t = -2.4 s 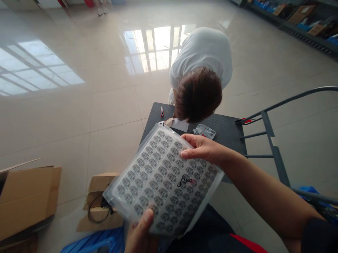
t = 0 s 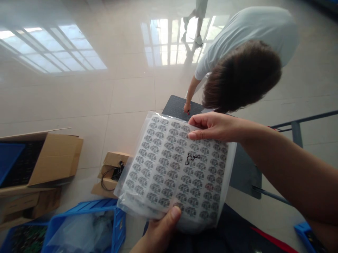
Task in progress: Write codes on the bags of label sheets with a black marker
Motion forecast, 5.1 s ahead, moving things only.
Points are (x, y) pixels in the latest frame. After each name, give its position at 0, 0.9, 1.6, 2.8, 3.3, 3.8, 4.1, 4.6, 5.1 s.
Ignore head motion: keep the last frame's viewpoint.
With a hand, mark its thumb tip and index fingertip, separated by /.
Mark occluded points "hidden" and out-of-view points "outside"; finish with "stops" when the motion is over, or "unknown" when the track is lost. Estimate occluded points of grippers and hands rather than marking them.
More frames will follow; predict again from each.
stack of bagged label sheets: (177, 171) (177, 170) (177, 174) (183, 180) (184, 183) (185, 181) (181, 181) (187, 177) (186, 172)
left hand: (174, 207)/(176, 182) (172, 209)/(177, 186) (172, 215)/(175, 187) (170, 219)/(168, 186) (172, 219)/(165, 185) (173, 218)/(167, 187) (181, 218)/(177, 193) (178, 224)/(180, 197) (180, 207)/(178, 191)

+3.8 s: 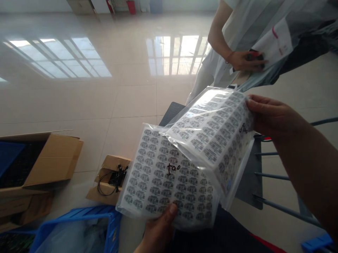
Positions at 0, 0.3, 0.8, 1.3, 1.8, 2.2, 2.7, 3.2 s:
stack of bagged label sheets: (184, 171) (180, 172) (185, 168) (184, 164) (185, 163) (191, 162) (223, 163) (218, 171)
left hand: (172, 203)/(167, 181) (180, 202)/(176, 186) (176, 206)/(179, 188) (178, 192)/(177, 182) (164, 187)/(158, 172) (171, 182)/(166, 173) (207, 172)/(204, 172) (200, 193)/(203, 189)
right hand: (243, 103)/(237, 107) (197, 143)/(189, 136) (210, 132)/(206, 132) (209, 141)/(204, 140) (250, 122)/(246, 120) (269, 125)/(265, 122) (268, 151)/(259, 153) (234, 139)/(227, 140)

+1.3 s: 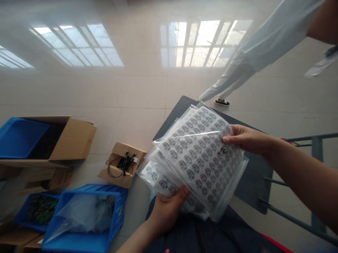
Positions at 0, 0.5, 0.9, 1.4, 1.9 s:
stack of bagged label sheets: (194, 160) (194, 159) (201, 159) (236, 164) (230, 172)
left hand: (186, 187)/(185, 177) (172, 180)/(166, 164) (179, 176)/(174, 166) (218, 171)/(213, 171) (209, 192)/(211, 187)
right hand: (225, 140)/(218, 138) (276, 124)/(272, 121) (302, 130)/(296, 126) (294, 159)/(281, 159) (254, 141)/(244, 141)

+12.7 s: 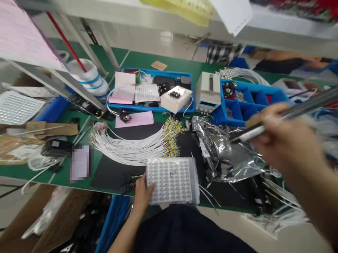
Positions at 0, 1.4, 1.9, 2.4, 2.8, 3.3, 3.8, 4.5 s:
black marker: (288, 116) (188, 211) (169, 216) (186, 188) (174, 178) (176, 180) (176, 178) (175, 177)
black marker cap: (239, 138) (173, 193) (164, 194) (157, 195) (151, 195) stops
right hand: (226, 137)/(226, 142) (174, 204)/(171, 203) (165, 216)/(168, 226) (180, 183)/(179, 181) (169, 174)/(169, 169) (167, 174)/(169, 174) stops

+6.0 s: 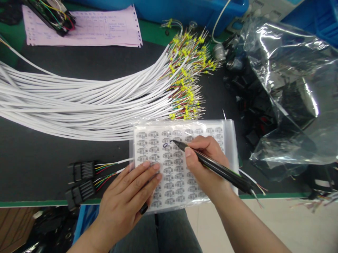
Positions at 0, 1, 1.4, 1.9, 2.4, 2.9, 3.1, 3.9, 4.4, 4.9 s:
black marker: (214, 166) (223, 167) (224, 167) (224, 165) (222, 164) (220, 163) (218, 165) (212, 168) (220, 167) (225, 164)
right hand: (186, 152)/(190, 152) (194, 151)/(198, 151) (195, 151)/(199, 151) (195, 150)/(199, 152) (195, 150)/(199, 151) (193, 150)/(197, 150) (191, 151)/(192, 149) (185, 155)/(187, 156) (193, 152)/(194, 153) (196, 151)/(198, 154)

